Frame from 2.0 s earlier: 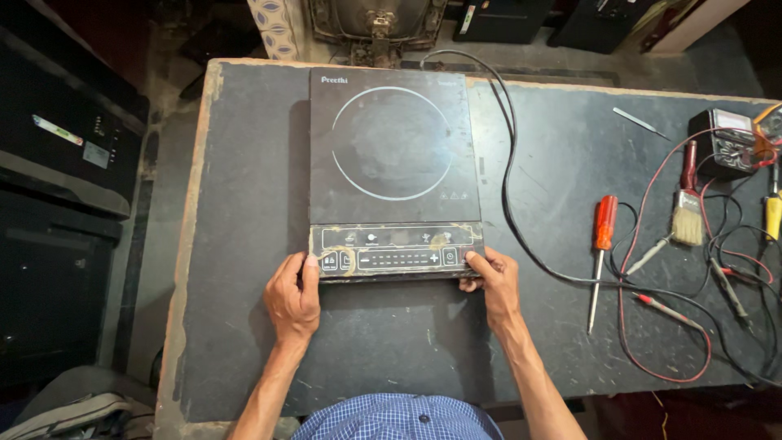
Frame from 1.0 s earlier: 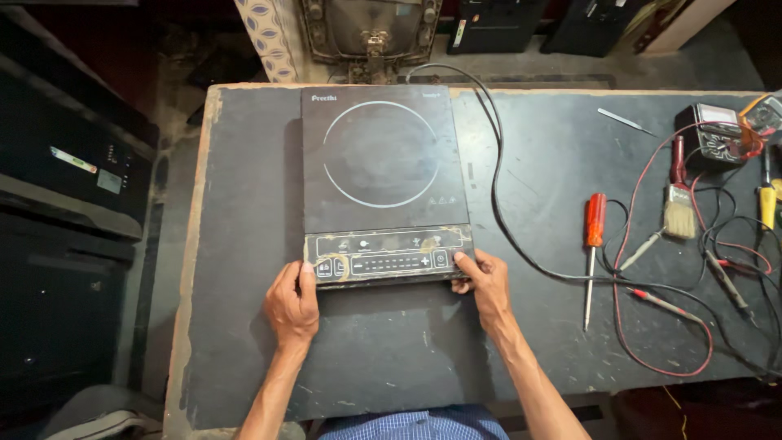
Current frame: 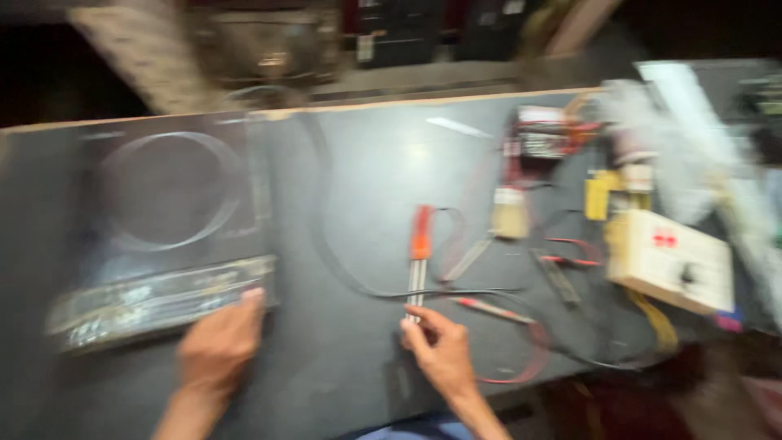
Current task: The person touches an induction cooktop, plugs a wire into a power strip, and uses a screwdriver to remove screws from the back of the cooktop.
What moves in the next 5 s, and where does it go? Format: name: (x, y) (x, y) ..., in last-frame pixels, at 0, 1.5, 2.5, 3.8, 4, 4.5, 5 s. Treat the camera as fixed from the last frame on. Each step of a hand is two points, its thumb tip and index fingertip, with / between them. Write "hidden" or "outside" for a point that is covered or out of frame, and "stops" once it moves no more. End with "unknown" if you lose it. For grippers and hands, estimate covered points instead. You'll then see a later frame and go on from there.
black induction cooktop: (169, 226) (169, 226) (169, 226) (169, 226) (169, 226) (169, 226) (226, 210)
red-handled screwdriver: (419, 257) (419, 257) (419, 257) (419, 257) (419, 257) (431, 233) (414, 213)
black power plug with cord: (687, 275) (702, 271) (692, 277) (760, 232) (657, 241) (525, 217) (525, 217)
left hand: (250, 309)/(251, 295) (645, 270)/(693, 225) (671, 287)/(663, 280) (648, 276)/(646, 277) (600, 248)/(610, 227) (159, 345)/(94, 343) (171, 286)/(157, 276)
right hand: (412, 324)/(412, 310) (691, 267)/(712, 265) (687, 275)/(703, 265) (741, 231)/(764, 215) (651, 239)/(673, 214) (441, 235)/(445, 209) (408, 226)/(417, 204)

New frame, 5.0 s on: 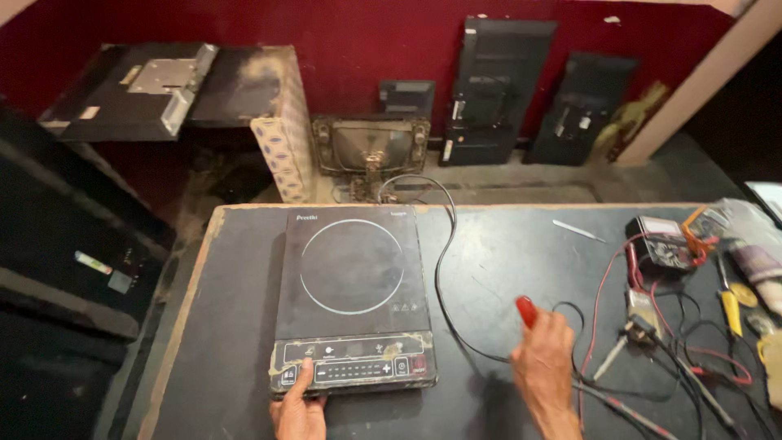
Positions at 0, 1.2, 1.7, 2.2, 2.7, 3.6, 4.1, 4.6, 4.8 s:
black induction cooktop: (352, 297) (420, 257) (434, 359) (399, 337) (389, 338) (397, 348) (394, 345) (399, 333) (387, 331)
red-handled screwdriver: (529, 318) (582, 310) (543, 364) (498, 329) (484, 321) (473, 318) (481, 328) (540, 380) (531, 387)
left hand: (307, 366)/(291, 353) (359, 318)/(344, 271) outside/(465, 430) outside/(451, 414) outside/(447, 409) (459, 436)/(462, 420) (465, 421)/(471, 395) (354, 421)/(347, 367) (358, 431)/(340, 371)
right hand: (529, 331)/(538, 311) (565, 305)/(581, 297) (527, 333)/(533, 356) (477, 314)/(485, 335) (465, 310)/(465, 317) (462, 308)/(469, 334) (464, 317)/(474, 328) (531, 380)/(607, 356) (525, 381)/(602, 358)

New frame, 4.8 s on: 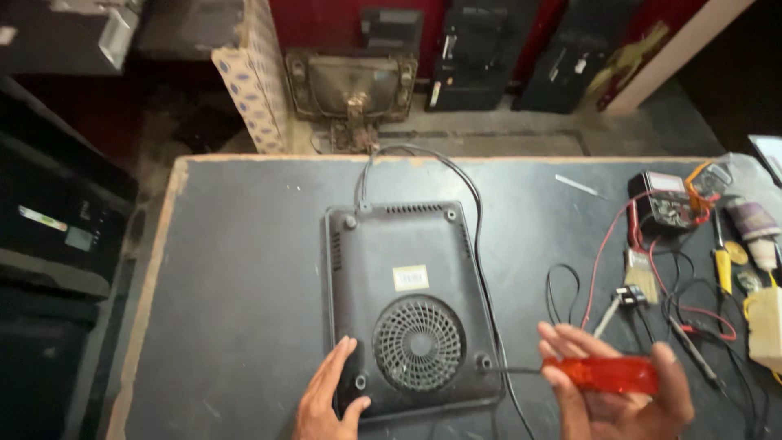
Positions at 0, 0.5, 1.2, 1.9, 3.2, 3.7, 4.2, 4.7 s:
red-handled screwdriver: (574, 373) (433, 373) (335, 392) (329, 402) (330, 407) (344, 402) (328, 401) (338, 396)
left hand: (363, 400)/(344, 340) (359, 396)/(353, 345) (342, 394)/(336, 350) (344, 391)/(346, 368) (353, 380)/(360, 369) (351, 384)/(376, 362) (358, 375)/(350, 355) (365, 379)/(351, 363)
right hand: (559, 361)/(662, 345) (418, 382)/(477, 347) (327, 403)/(343, 368) (343, 402)/(323, 375) (322, 433)/(315, 370) (330, 409)/(316, 364) (325, 414)/(313, 367) (334, 403)/(319, 360)

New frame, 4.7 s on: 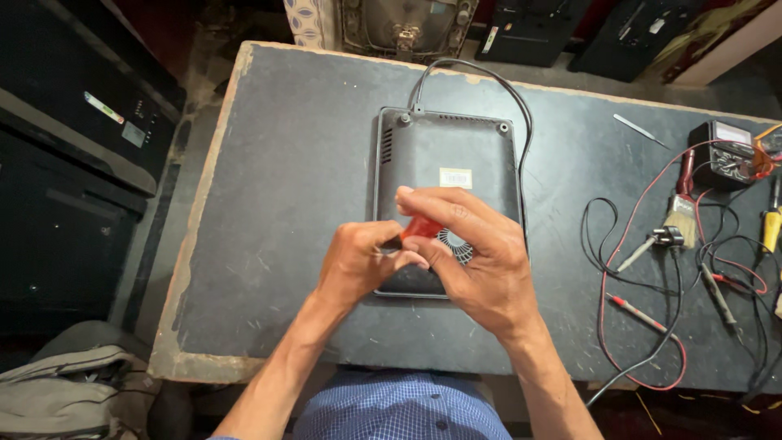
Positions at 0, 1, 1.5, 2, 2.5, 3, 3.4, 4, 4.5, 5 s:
red-handled screwdriver: (417, 232) (440, 229) (609, 247) outside outside (666, 268) (632, 259) (604, 248) (613, 250) (615, 250)
left hand: (418, 255)/(408, 238) (411, 255)/(420, 231) (466, 264)/(475, 248) (597, 263)/(598, 264) (630, 281)/(648, 271) (519, 266)/(561, 253) (494, 267)/(526, 233) (528, 274)/(556, 259) (540, 274)/(563, 265) (550, 272)/(556, 264)
right hand: (409, 242)/(406, 193) (424, 240)/(426, 178) (611, 242)/(679, 185) outside outside (646, 273)/(712, 228) (619, 259)/(675, 218) (585, 256)/(619, 221) (598, 260)/(636, 211) (596, 266)/(637, 212)

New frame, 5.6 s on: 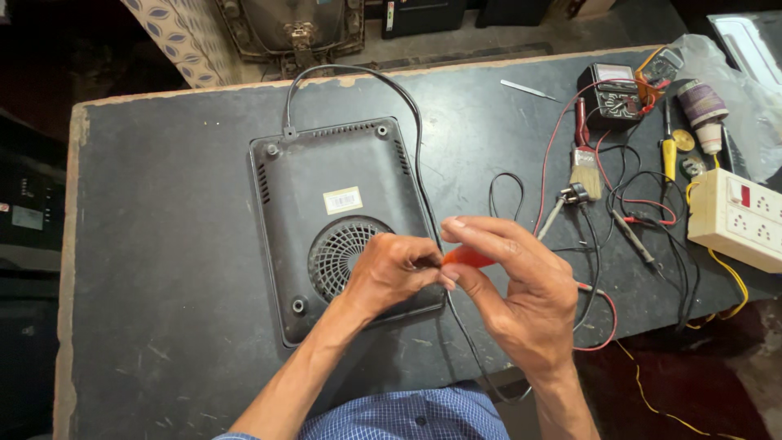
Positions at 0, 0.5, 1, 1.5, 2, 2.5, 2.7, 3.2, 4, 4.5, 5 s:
red-handled screwdriver: (457, 258) (456, 256) (457, 252) (469, 248) (593, 259) (768, 325) (745, 326) (744, 316) (735, 297) (675, 236) (325, 41)
left hand: (450, 275)/(450, 261) (435, 280)/(455, 265) (445, 279)/(462, 245) (418, 273)/(452, 245) (470, 268)/(476, 263) (580, 245)/(574, 247) (584, 259)/(581, 260) (553, 256)/(564, 253) (615, 199)/(614, 200) (536, 183)/(549, 171) (289, 172)/(241, 114)
right hand: (447, 269)/(456, 226) (447, 264)/(455, 222) (449, 264)/(459, 209) (467, 259)/(482, 201) (600, 266)/(661, 222) outside outside (767, 327)/outside (753, 310)/outside (698, 248)/(768, 212) (333, 41)/outside

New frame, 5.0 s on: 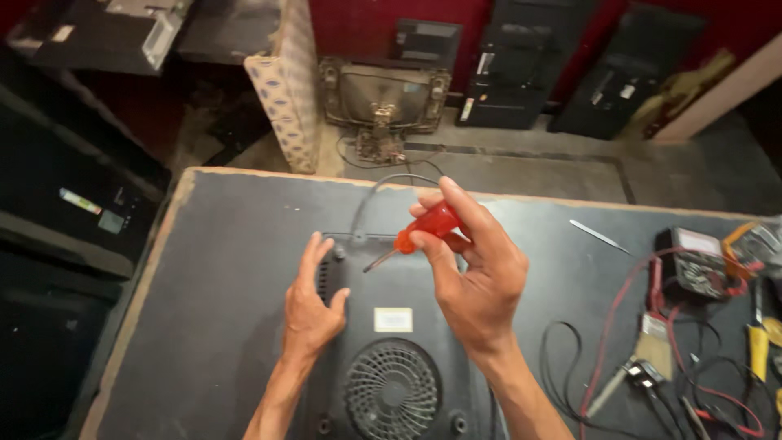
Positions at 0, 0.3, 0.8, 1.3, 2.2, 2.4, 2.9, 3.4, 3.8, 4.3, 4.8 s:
red-handled screwdriver: (414, 236) (345, 197) (383, 189) (449, 209) (459, 211) (457, 214) (467, 213) (467, 214) (464, 213) stops
left hand: (345, 290)/(315, 233) (337, 284)/(315, 227) (324, 267)/(301, 231) (320, 255)/(319, 244) (337, 253)/(329, 227) (403, 268)/(404, 234) (455, 244)/(456, 233) (445, 247)/(456, 237) (458, 253)/(462, 233) (459, 248)/(458, 234) (440, 248)/(463, 233)
right hand: (421, 232)/(449, 180) (354, 197)/(357, 145) (403, 181)/(413, 145) (472, 208)/(504, 176) (458, 214)/(486, 185) (471, 216)/(478, 185) (472, 205)/(487, 150) (448, 219)/(465, 158) (449, 215)/(463, 161) (451, 208)/(463, 158) (447, 207)/(460, 161)

